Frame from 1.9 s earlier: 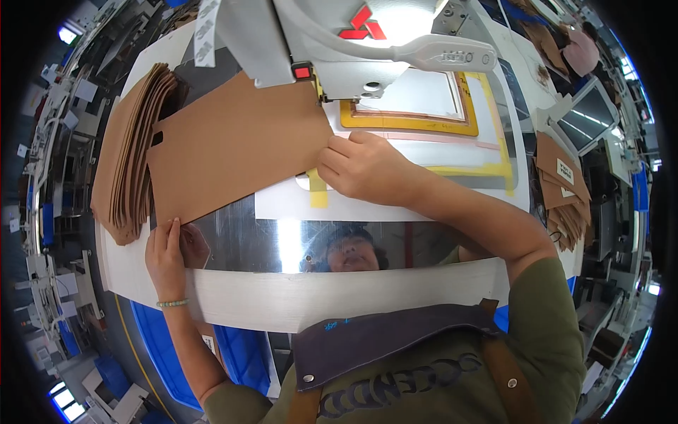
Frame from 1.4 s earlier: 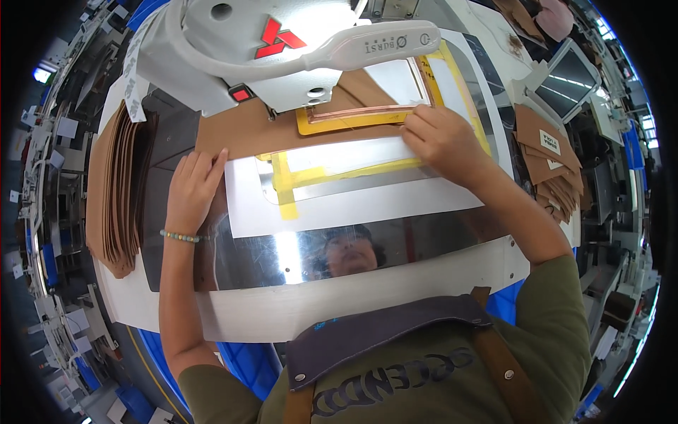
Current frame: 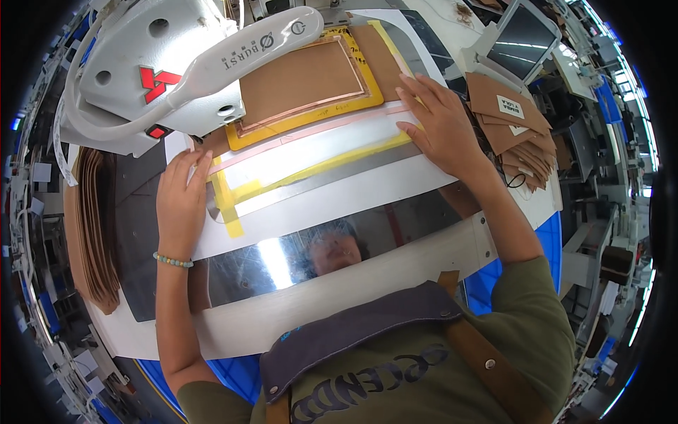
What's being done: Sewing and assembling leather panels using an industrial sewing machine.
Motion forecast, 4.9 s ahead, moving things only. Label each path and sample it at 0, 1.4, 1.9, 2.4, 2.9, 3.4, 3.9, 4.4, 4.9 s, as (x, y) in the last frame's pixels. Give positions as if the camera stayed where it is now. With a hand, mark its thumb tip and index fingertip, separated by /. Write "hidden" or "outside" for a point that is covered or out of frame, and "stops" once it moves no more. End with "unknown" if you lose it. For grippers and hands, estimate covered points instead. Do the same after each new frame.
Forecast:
large brown leather panel: (302, 85) (292, 95) (293, 89) (303, 84) (303, 83) (296, 88) stops
small brown pocket piece with logo label: (504, 104) (504, 104) (504, 104) (504, 104) (504, 104) (504, 104) (497, 99) (499, 100) (438, 57)
left hand: (202, 178)/(207, 151) (226, 190)/(218, 162) (221, 192)/(213, 161) (211, 195)/(207, 162) unknown
right hand: (405, 122)/(405, 92) (411, 129)/(402, 101) (408, 126)/(401, 100) (404, 128)/(401, 103) (407, 128)/(406, 102) (467, 98)/(464, 79) (504, 96)/(510, 95) (514, 96)/(520, 97) (465, 59)/(467, 62)

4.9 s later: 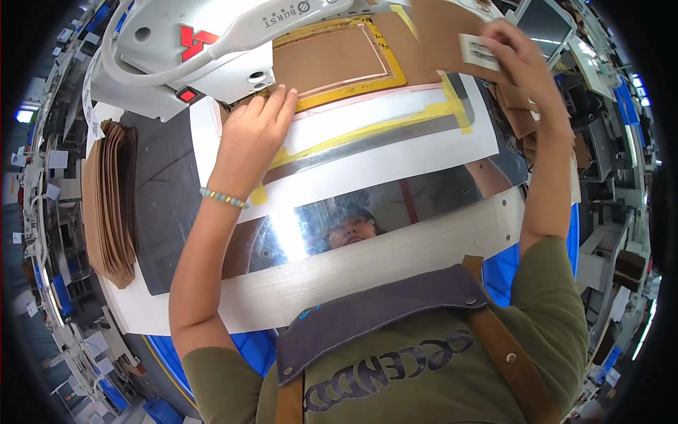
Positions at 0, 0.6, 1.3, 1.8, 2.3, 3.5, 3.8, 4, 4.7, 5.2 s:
large brown leather panel: (328, 58) (323, 60) (327, 63) (320, 66) (322, 68) (306, 64) (314, 63) (322, 67) (328, 105) (333, 116)
small brown pocket piece with logo label: (458, 40) (310, 61) (302, 66) (310, 69) (325, 63) (309, 61) (316, 58) (323, 63) (327, 102) (338, 113)
left hand: (271, 124)/(287, 96) (222, 142)/(230, 122) (246, 96)/(261, 73) (245, 103)/(243, 85) (249, 100)/(244, 87) (246, 103)/(243, 81) (249, 102)/(244, 82) (250, 101)/(247, 81) (216, 118)/(220, 110) (224, 156)/(232, 144)
right hand: (483, 43)/(485, 46) (319, 53)/(314, 56) (310, 60)/(304, 60) (306, 85)/(290, 84) (309, 94)/(279, 102) (297, 91)/(274, 96) (298, 91)/(275, 95) (301, 96)/(280, 103) (301, 104)/(282, 100) (330, 94)/(310, 89)

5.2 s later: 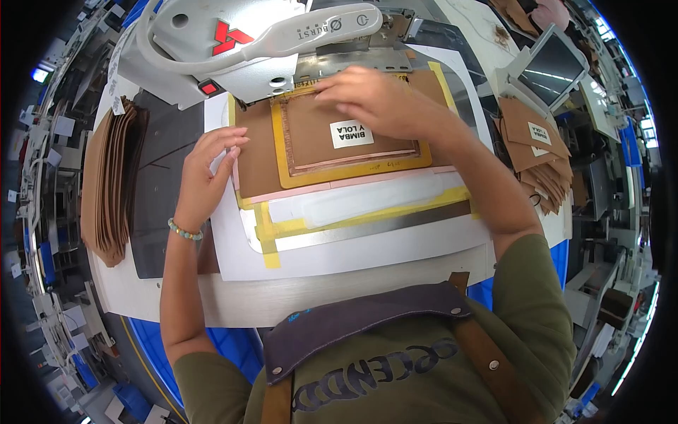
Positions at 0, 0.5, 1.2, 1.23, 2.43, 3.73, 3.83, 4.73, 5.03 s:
large brown leather panel: (344, 129) (345, 127) (346, 124) (346, 124) (343, 129) (329, 127) (325, 128) (281, 139) (276, 139)
small brown pocket piece with logo label: (350, 127) (347, 126) (348, 124) (348, 125) (348, 128) (332, 126) (328, 127) (281, 138) (275, 138)
left hand: (234, 152)/(244, 141) (305, 151)/(320, 125) (334, 148)/(337, 118) (339, 147)/(342, 117) (324, 156)/(323, 119) (346, 146)/(344, 118) (347, 146)/(345, 119) (314, 135)/(319, 113) (288, 143)/(295, 119)
right hand: (345, 108)/(327, 100) (407, 126)/(390, 105) (404, 117)/(394, 101) (404, 116)/(395, 102) (408, 121)/(392, 100) (390, 125)/(380, 109) (385, 126)/(377, 112) (335, 127)/(331, 118) (362, 133)/(354, 118)

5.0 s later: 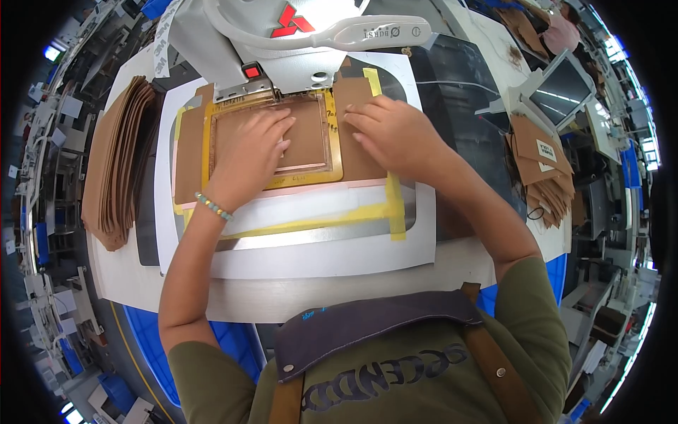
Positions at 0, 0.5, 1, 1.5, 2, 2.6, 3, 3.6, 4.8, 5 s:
large brown leather panel: (269, 138) (258, 140) (244, 144) (237, 138) (242, 110) (244, 85) (243, 88) (250, 93) (240, 109) (199, 158)
small brown pocket piece with logo label: (269, 137) (259, 138) (245, 141) (237, 135) (242, 110) (247, 94) (242, 99) (242, 99) (234, 103) (193, 170)
left hand: (282, 143)/(291, 119) (282, 175)/(298, 149) (265, 167)/(283, 144) (263, 162)/(282, 139) (269, 142)/(286, 119) (272, 120)/(278, 100) (181, 125)/(182, 102) (170, 135)/(169, 116) (151, 142)/(155, 130) (130, 241)/(119, 204)
right hand: (359, 137)/(352, 121) (325, 142)/(300, 127) (314, 160)/(291, 145) (304, 180)/(291, 167) (306, 158)/(291, 145) (357, 134)/(337, 121) (361, 130)/(342, 117) (363, 70)/(356, 47) (447, 101)/(449, 84) (448, 100)/(448, 84)

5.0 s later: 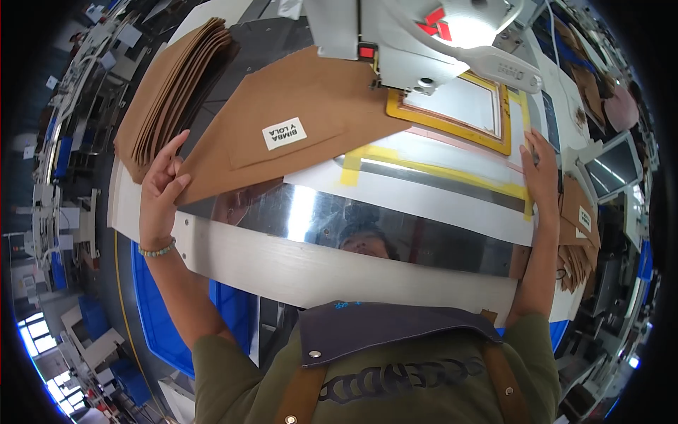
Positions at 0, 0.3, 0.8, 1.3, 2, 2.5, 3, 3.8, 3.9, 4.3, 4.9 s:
large brown leather panel: (291, 120) (284, 137) (290, 132) (259, 171) (234, 169) (240, 177) (290, 206) (292, 215) (284, 222) (278, 221) (283, 218)
small brown pocket piece with logo label: (284, 129) (290, 142) (287, 142) (255, 179) (230, 182) hidden hidden hidden hidden hidden hidden
white strip: hidden hidden hidden hidden hidden (226, 83) (258, 140) (243, 150) (228, 176) (238, 215) (244, 215)
left hand: (186, 180)/(184, 137) (183, 215)/(186, 195) (219, 160)/(206, 163) (177, 223)/(176, 219) (260, 211)/(252, 184) (159, 173)/(170, 153) (204, 199)/(195, 178) (241, 247)/(231, 229) (241, 247)/(231, 230) (245, 261)/(233, 251) (259, 267)/(254, 254)
right hand: (524, 149)/(528, 133) (527, 147)/(529, 131) (525, 146)/(527, 130) (525, 148)/(527, 131) (526, 147)/(529, 130) (526, 148)/(529, 131) (542, 142)/(543, 128) (255, 150)/(227, 146) (234, 186)/(222, 175) (277, 253)/(250, 248) (275, 236)/(253, 214)

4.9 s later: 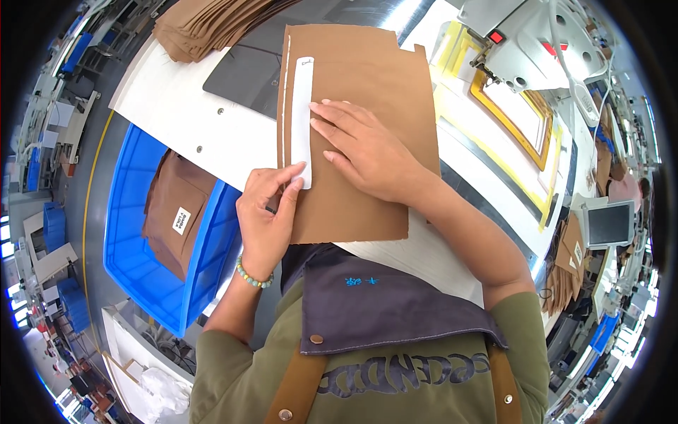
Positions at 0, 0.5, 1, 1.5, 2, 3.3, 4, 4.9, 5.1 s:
large brown leather panel: (357, 136) (357, 136) (357, 136) (358, 126) (362, 124) hidden (467, 260) (476, 261) (476, 261)
white strip: (302, 122) (304, 121) (301, 115) (303, 112) (303, 112) hidden (468, 214) (457, 227) (459, 228)
thread snips: hidden hidden hidden hidden hidden (541, 321) hidden (479, 234) (481, 231)
left hand: (296, 185)/(298, 167) (299, 184)/(305, 166) (288, 185)/(286, 160) (311, 200)/(309, 156) (279, 164)/(277, 142) unknown
right hand: (331, 155)/(318, 123) (322, 104)/(305, 83) (316, 101)/(305, 74) (316, 98)/(313, 66) (417, 145)/(397, 114) (539, 325)/(548, 319) (508, 259)/(507, 244) (472, 243)/(489, 221) (472, 240)/(485, 230)

